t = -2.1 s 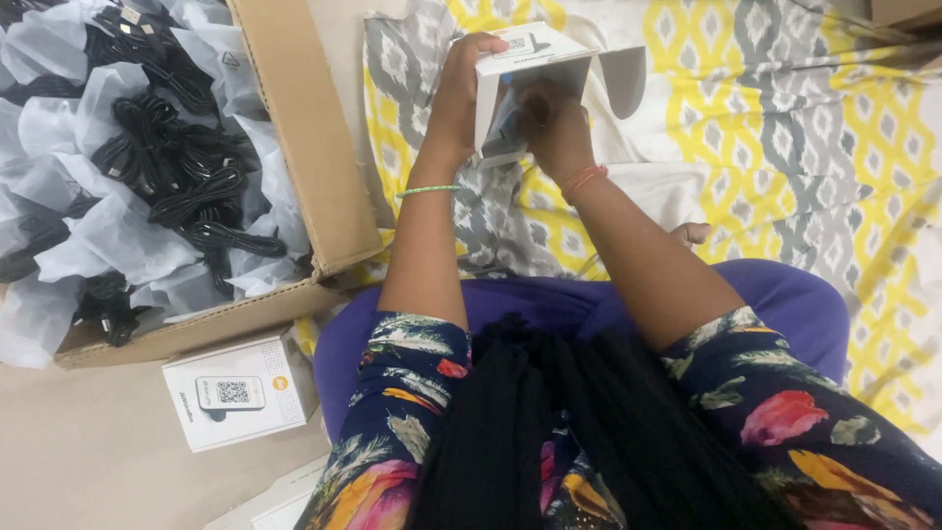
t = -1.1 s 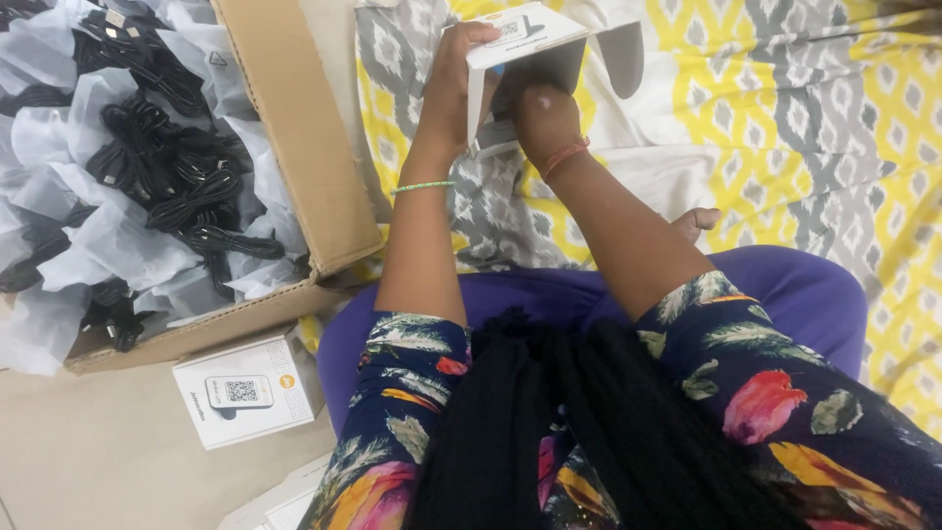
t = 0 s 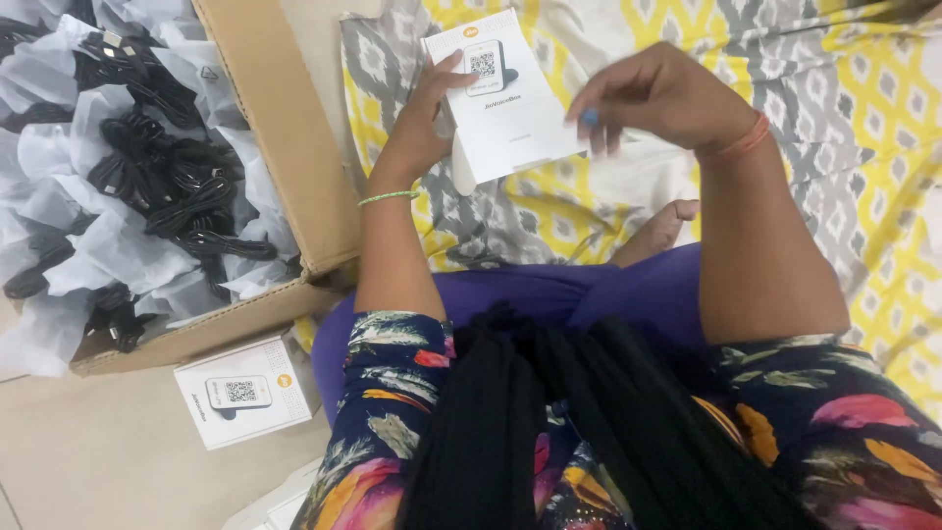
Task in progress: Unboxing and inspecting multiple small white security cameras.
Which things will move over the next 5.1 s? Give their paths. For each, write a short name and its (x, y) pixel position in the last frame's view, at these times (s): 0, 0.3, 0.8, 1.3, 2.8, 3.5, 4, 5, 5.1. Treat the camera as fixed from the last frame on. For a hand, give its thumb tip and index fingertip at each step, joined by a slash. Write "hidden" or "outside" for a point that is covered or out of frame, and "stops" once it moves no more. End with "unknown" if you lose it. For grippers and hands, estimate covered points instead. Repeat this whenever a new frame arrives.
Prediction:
white product box with QR code: (497, 97) (493, 97) (494, 102) (486, 93) (486, 70) (475, 70) (474, 85) (473, 66) (474, 63)
left hand: (473, 139)/(476, 81) (456, 142)/(466, 68) (493, 137)/(436, 74) (492, 157)/(437, 82) (426, 95)/(434, 80) (433, 120)/(449, 73) (426, 131)/(455, 101) (430, 78)/(409, 60) (429, 78)/(413, 62)
right hand: (589, 145)/(563, 147) (516, 115)/(515, 61) (516, 110)/(514, 59) (507, 156)/(503, 70) (495, 121)/(468, 86) (478, 123)/(463, 117) (528, 89)/(522, 60) (530, 37)/(532, 73) (530, 29)/(531, 69)

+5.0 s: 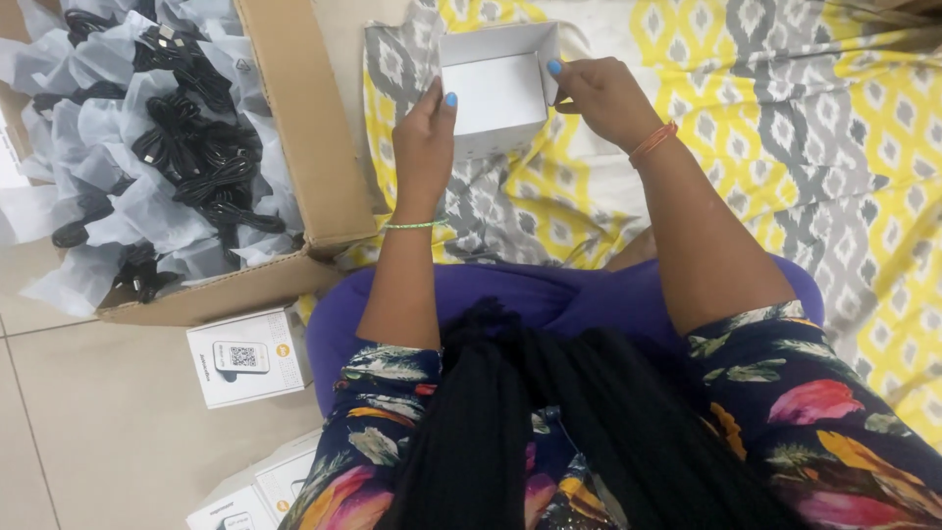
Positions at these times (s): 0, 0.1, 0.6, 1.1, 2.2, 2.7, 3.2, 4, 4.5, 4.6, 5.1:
white product box with QR code: (497, 88) (498, 87) (498, 92) (503, 96) (498, 101) (493, 99) (529, 78) (928, 170) (920, 169) stops
white product box with QR code: (247, 355) (247, 355) (247, 355) (247, 355) (247, 355) (247, 355) (247, 355) (247, 355) (247, 355) (247, 355) (327, 400)
left hand: (455, 98)/(437, 79) (454, 98)/(441, 81) (458, 91)/(436, 66) (453, 92)/(443, 77) (456, 109)/(432, 38) (469, 117)/(431, 66) (511, 98)/(501, 82) (776, 150)/(805, 107) (281, 178)/(234, 130) (212, 276)/(156, 251) (299, 439)/(315, 407)
right hand: (554, 66)/(554, 98) (554, 58)/(554, 95) (556, 99)/(566, 99) (555, 100)/(569, 103) (535, 115)/(567, 9) (536, 81)/(547, 48) (585, 57)/(603, 25) (906, 132)/outside (297, 187)/(246, 123) (243, 293)/(189, 257) (328, 397)/(332, 348)

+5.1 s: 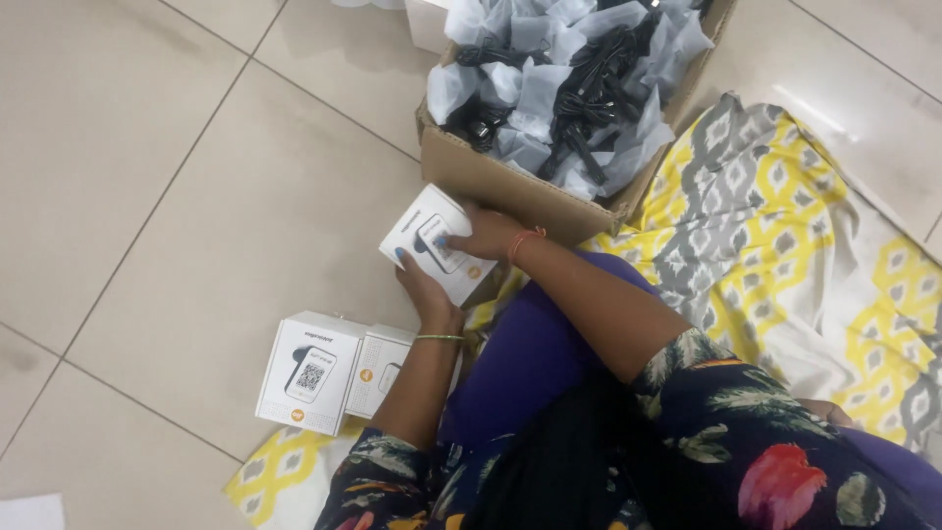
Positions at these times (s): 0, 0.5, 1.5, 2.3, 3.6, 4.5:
white product box with QR code: (440, 244) (617, 103) (808, 195) (840, 146) (822, 160) (825, 155)
left hand: (404, 252)/(416, 242) (540, 109)/(516, 70) (763, 164)/(781, 148) (809, 127)/(765, 92) (774, 225)/(858, 178) (773, 175)/(772, 123)
right hand: (446, 243)/(466, 212) (635, 171)/(683, 59) (877, 198)/(894, 187) (811, 207)/(921, 165) (869, 204)/(803, 194) (772, 211)/(797, 174)

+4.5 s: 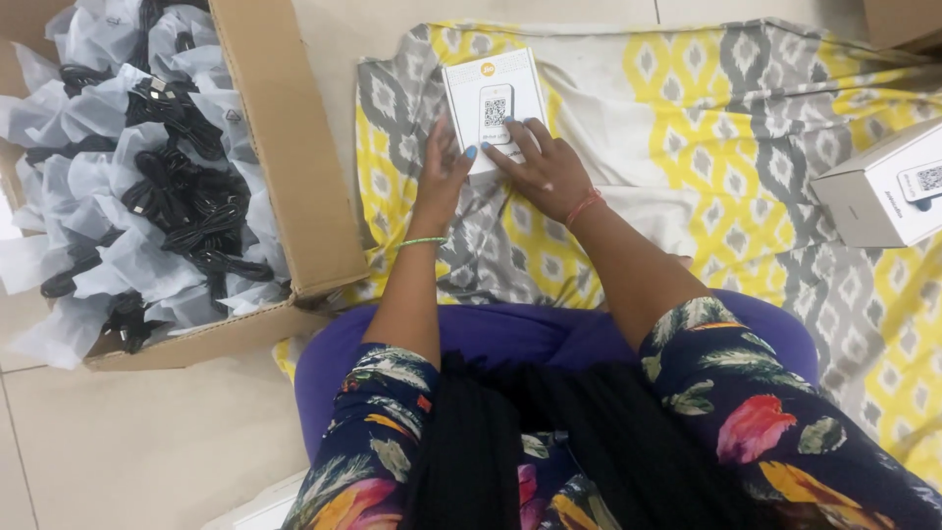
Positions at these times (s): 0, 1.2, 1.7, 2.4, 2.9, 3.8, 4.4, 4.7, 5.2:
white product box with QR code: (495, 109) (493, 105) (496, 134) (499, 127) (500, 133) (514, 117) (516, 116) (523, 114) (524, 116)
left hand: (476, 159)/(441, 116) (465, 133)/(454, 137) (507, 222)/(465, 110) (476, 142)/(477, 123) (474, 132)/(469, 131) (477, 106)/(475, 125) (469, 96)/(472, 106) (476, 108)/(475, 108) (494, 127)/(485, 89)
right hand: (511, 177)/(487, 146) (501, 178)/(509, 98) (527, 205)/(499, 113) (501, 176)/(508, 163) (512, 182)/(506, 156) (498, 168)/(488, 144) (507, 168)/(478, 124) (513, 147)/(505, 129) (532, 124)/(525, 119)

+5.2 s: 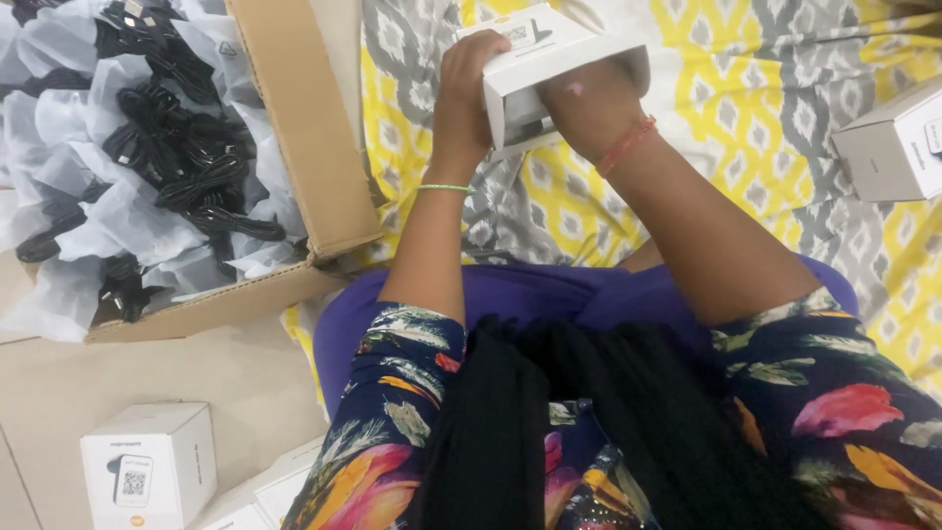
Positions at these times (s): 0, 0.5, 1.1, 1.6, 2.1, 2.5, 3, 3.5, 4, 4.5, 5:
white product box with QR code: (548, 77) (533, 83) (531, 76) (519, 91) (552, 76) (539, 91) (527, 84) (537, 84) (542, 90) (530, 88) (532, 82)
coiled black cable: hidden hidden (233, 107) (218, 140) (342, 78) (521, 138) hidden hidden hidden hidden hidden
small item in translucent white wrapper: hidden hidden hidden hidden hidden hidden (200, 55) (202, 48) (213, 67) (517, 121) hidden
left hand: (514, 89)/(507, 45) (539, 114)/(521, 66) (540, 124)/(517, 61) (512, 108)/(518, 68) (518, 99)/(521, 66) (512, 92)/(515, 74) (498, 87)/(514, 59) (525, 97)/(524, 65) (528, 108)/(524, 72) (503, 93)/(513, 70) (504, 93)/(517, 74)
right hand: (556, 86)/(548, 80) (257, 144)/(250, 142) (288, 87)/(280, 80) (250, 145)/(246, 144) (362, 96)/(340, 54) (541, 146)/(536, 143) (520, 131)/(502, 129) (262, 86)/(237, 80) (261, 96)/(226, 30) (543, 168)/(516, 143) (541, 132)/(518, 113)

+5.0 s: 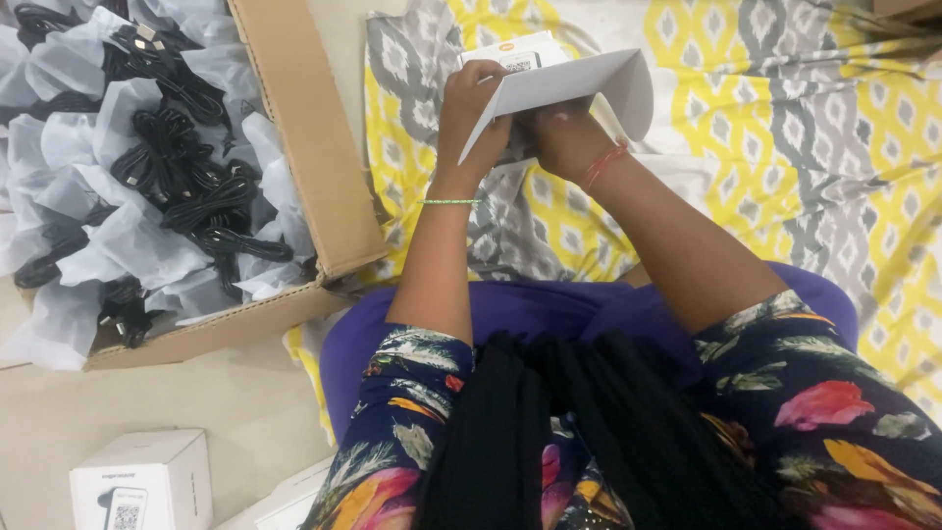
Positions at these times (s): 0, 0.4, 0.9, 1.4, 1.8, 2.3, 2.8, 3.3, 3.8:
white product box with QR code: (533, 91) (538, 90) (537, 88) (538, 87) (545, 86) (551, 105) (540, 107) (538, 115) (545, 91)
left hand: (505, 102)/(518, 84) (507, 105)/(522, 84) (512, 100)/(526, 81) (511, 105)/(525, 87) (515, 124)/(536, 87) (520, 140)/(538, 87) (499, 150)/(524, 84) (514, 143)/(493, 74) (520, 165)/(512, 49)
right hand: (541, 140)/(518, 122) (534, 121)/(525, 106) (530, 125)/(519, 114) (535, 124)/(525, 116) (537, 116)/(529, 100) (523, 128)/(511, 110) (643, 182)/(613, 187) (567, 98)/(568, 60) (654, 57)/(619, 45)

